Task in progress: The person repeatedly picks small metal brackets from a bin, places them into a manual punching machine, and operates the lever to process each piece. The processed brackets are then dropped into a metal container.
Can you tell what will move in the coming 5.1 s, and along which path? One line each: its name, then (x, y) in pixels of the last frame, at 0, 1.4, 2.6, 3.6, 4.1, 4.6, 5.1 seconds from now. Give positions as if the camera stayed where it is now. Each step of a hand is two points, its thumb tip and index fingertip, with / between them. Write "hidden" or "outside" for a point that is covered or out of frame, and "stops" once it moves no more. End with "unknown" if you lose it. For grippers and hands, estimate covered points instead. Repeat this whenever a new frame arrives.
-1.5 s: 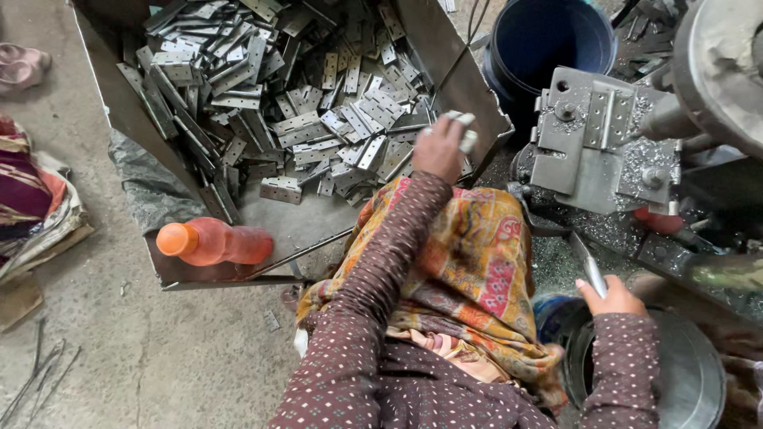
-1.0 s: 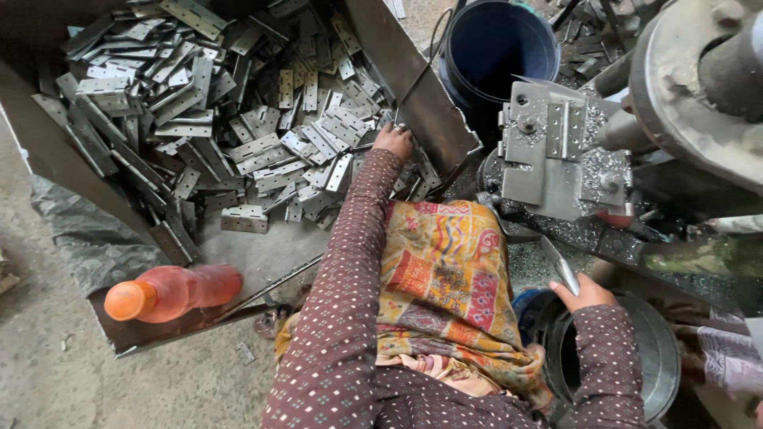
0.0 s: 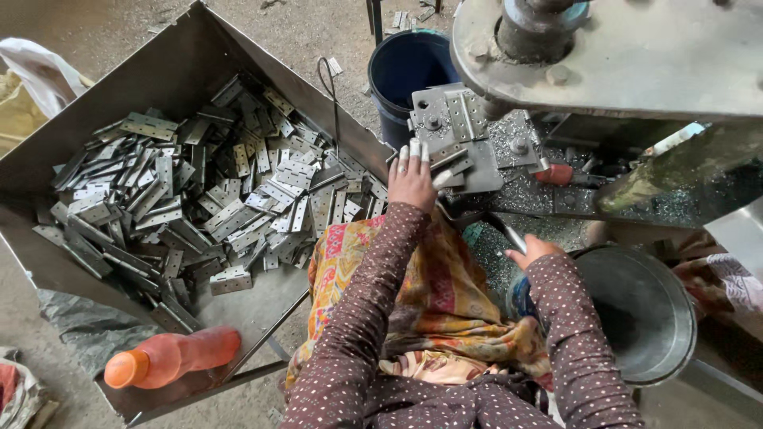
metal machine lever handle: (511, 236) (506, 239) (503, 252) (519, 236) (519, 236) (510, 236) (500, 246)
steel hinge bracket: (466, 116) (462, 101) hidden hidden hidden hidden hidden
steel hinge bracket: (446, 161) (470, 140) (465, 119) (493, 190) (445, 153) (478, 164) (476, 149)
left hand: (434, 176)/(426, 151) (475, 170)/(469, 162) (472, 156)/(465, 160) (497, 200)/(491, 187) (466, 174)/(468, 157) (482, 196)/(473, 178) (473, 180)/(465, 169)
right hand: (507, 253)/(528, 249) (505, 263)/(523, 261) (503, 267)/(520, 264) (537, 219)/(554, 215) (531, 224)/(549, 218) (501, 253)/(524, 246) (499, 264)/(511, 261)

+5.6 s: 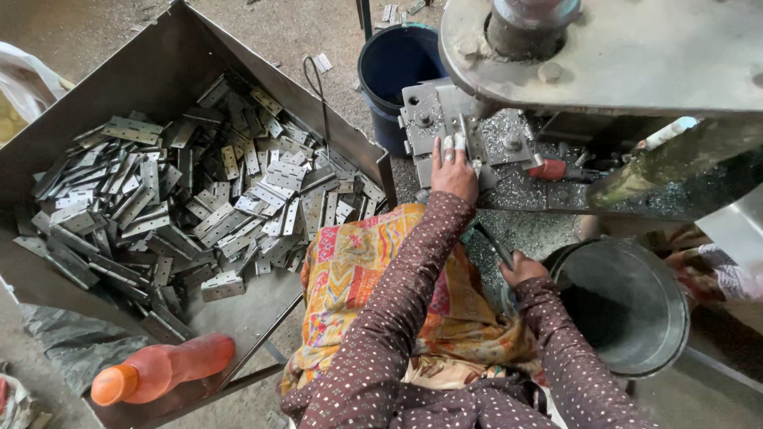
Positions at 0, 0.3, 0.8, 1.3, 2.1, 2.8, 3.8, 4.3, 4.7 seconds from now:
metal machine lever handle: (497, 247) (497, 249) (496, 255) (495, 252) (517, 232) (515, 232) (507, 239) (506, 249) (502, 248)
steel hinge bracket: (465, 136) (468, 139) (465, 131) (454, 120) (459, 115) stops
steel hinge bracket: hidden hidden hidden hidden hidden (332, 186) (473, 168) (470, 153) (471, 156)
left hand: (469, 172)/(462, 167) (469, 173)/(461, 164) (463, 176)/(460, 174) (464, 169)/(461, 174) (339, 213)/(325, 186) (328, 192)/(329, 178) (473, 199)/(467, 180) (471, 183)/(466, 170) (472, 182)/(464, 170)
right hand: (502, 270)/(517, 268) (500, 268)/(513, 265) (496, 273)/(511, 266) (499, 267)/(521, 259) (515, 252)/(538, 245) (513, 251)/(534, 244) (507, 258)/(523, 251) (502, 264)/(516, 263) (500, 266)/(513, 264)

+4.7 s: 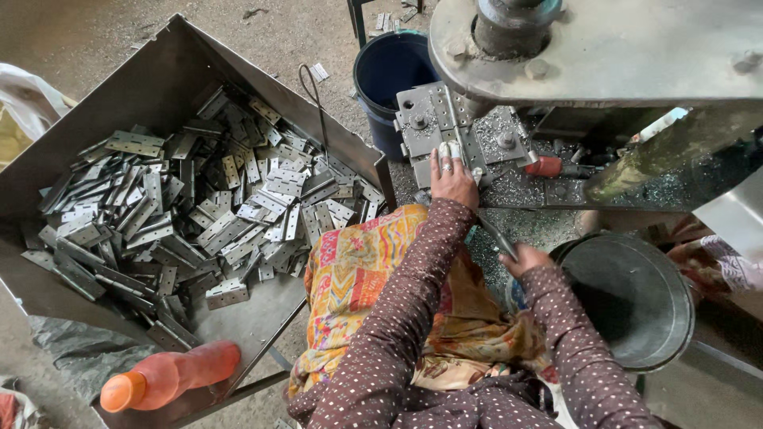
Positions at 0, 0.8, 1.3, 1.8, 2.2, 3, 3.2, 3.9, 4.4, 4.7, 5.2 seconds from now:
metal machine lever handle: (501, 240) (501, 238) (491, 246) (494, 244) (505, 229) (506, 221) (506, 221) (506, 221) (504, 230) (497, 239) (491, 243)
steel hinge bracket: (464, 149) (457, 133) (453, 138) (450, 122) (453, 113) (473, 172) (480, 176) (435, 157) (459, 147) (461, 141) (456, 133)
left hand: (466, 174)/(458, 163) (462, 167)/(456, 157) (462, 166)/(455, 155) (459, 153)/(452, 148) (460, 159)/(454, 160) (473, 201)/(469, 188) (471, 193)/(471, 182) (439, 183)/(430, 164) (462, 177)/(455, 165) (463, 176)/(456, 160) (460, 163)/(453, 153)
right hand: (500, 257)/(513, 255) (500, 259)/(514, 257) (500, 264)/(513, 262) (499, 260)/(515, 257) (502, 252)/(522, 250) (513, 213)/(532, 202) (514, 215)/(534, 206) (513, 220)/(530, 213) (503, 243)/(520, 232) (494, 259)/(511, 246) (498, 262)/(515, 247)

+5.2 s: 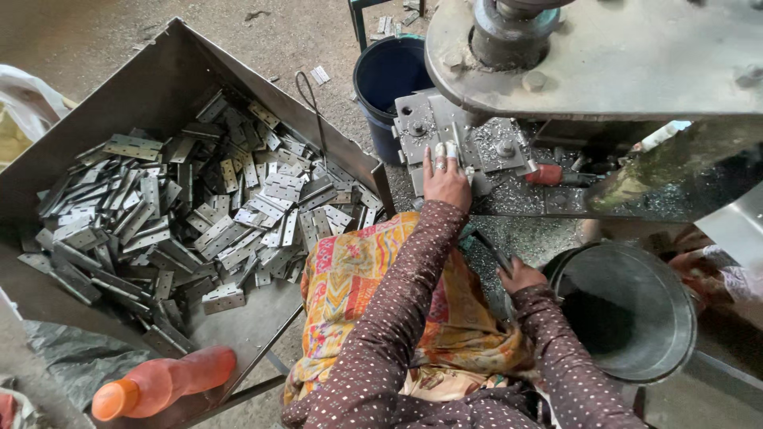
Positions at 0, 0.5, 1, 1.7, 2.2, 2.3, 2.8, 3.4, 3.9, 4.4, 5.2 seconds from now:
metal machine lever handle: (492, 251) (496, 253) (504, 248) (514, 236) (515, 233) (516, 235) (509, 237) (507, 243) (491, 260) (494, 255) (498, 254)
steel hinge bracket: (458, 141) (455, 132) (453, 121) (454, 119) (454, 119) (454, 119) (454, 119) (454, 119) (449, 118) (445, 107) hidden
steel hinge bracket: hidden hidden hidden hidden (316, 215) (318, 220) (347, 161) (469, 174) (461, 159) (457, 145) (457, 135)
left hand: (462, 172)/(455, 161) (459, 163)/(452, 157) (462, 164)/(455, 166) (310, 212)/(313, 199) (311, 218)/(315, 201) (310, 224)/(316, 210) (345, 178)/(349, 171) (469, 204)/(463, 185) (466, 186)/(457, 173) (461, 174)/(456, 173) (461, 173)/(456, 173)
right hand: (499, 271)/(516, 256) (498, 272)/(515, 264) (503, 267)/(520, 265) (513, 255)/(535, 246) (514, 254)/(535, 246) (515, 253)/(535, 245) (507, 257)/(530, 248) (502, 266)/(524, 253) (499, 275)/(512, 275) (500, 272)/(517, 264) (500, 271)/(515, 268)

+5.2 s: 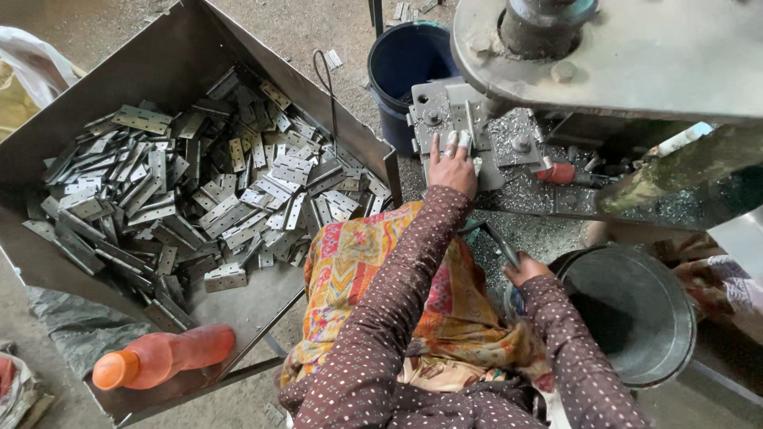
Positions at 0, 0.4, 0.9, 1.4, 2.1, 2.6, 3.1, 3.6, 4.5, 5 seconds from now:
metal machine lever handle: (503, 245) (497, 249) (507, 224) (507, 224) (508, 228) (502, 240) (499, 247) (499, 248) (515, 232) (524, 224)
steel hinge bracket: (469, 122) (463, 108) (481, 166) (479, 149) (480, 158) (476, 139) (471, 132) (464, 121) (465, 108) (465, 108)
left hand: (470, 161)/(466, 161) (466, 150)/(462, 152) (482, 201)/(478, 191) (485, 166)/(488, 156) (479, 188)/(473, 168) (478, 170)/(470, 157) (474, 159)/(467, 146) (469, 154)/(461, 146) (416, 166)/(409, 150) (296, 230)/(299, 222)
right hand: (504, 263)/(519, 261) (500, 268)/(516, 261) (516, 227)/(536, 217) (519, 226)/(538, 217) (518, 233)/(535, 225) (504, 266)/(519, 252) (504, 267)/(520, 259) (502, 268)/(520, 264) (512, 253)/(532, 244) (520, 248)/(543, 239)

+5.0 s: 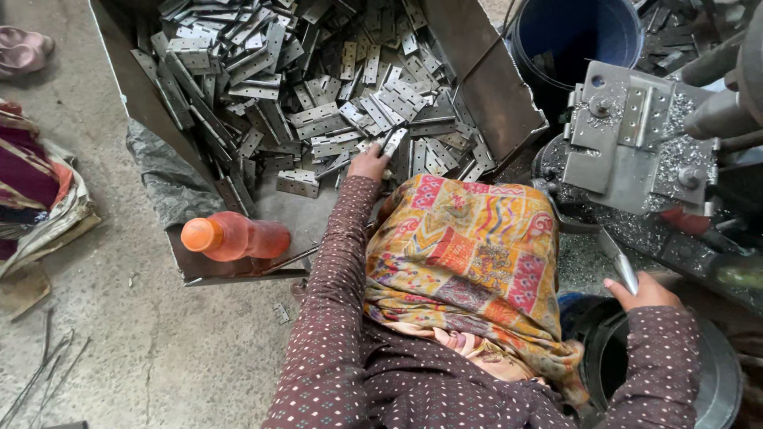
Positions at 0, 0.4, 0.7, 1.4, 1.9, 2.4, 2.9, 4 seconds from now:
metal machine lever handle: (621, 262) (621, 271) (612, 264) (605, 267) (582, 275) (573, 268) (567, 274) (608, 256)
steel hinge bracket: (644, 117) (644, 117) (644, 117) (644, 117) (655, 112) (649, 94) (638, 81) hidden
steel hinge bracket: hidden (372, 131) (490, 118) (621, 183) (632, 165) (630, 146) (626, 133) (623, 201)
left hand: (381, 166)/(386, 160) (381, 142)/(381, 139) (476, 132)/(475, 126) (604, 210)/(602, 189) (610, 199)/(604, 185) (610, 182)/(599, 178) (611, 169)/(603, 162) (606, 226)/(604, 210)
right hand: (606, 284)/(631, 285) (606, 288)/(632, 290) (600, 281)/(622, 285) (595, 286)/(615, 285) (573, 295)/(590, 293) (568, 290)/(587, 289) (568, 294)/(583, 297) (616, 269)/(639, 265)

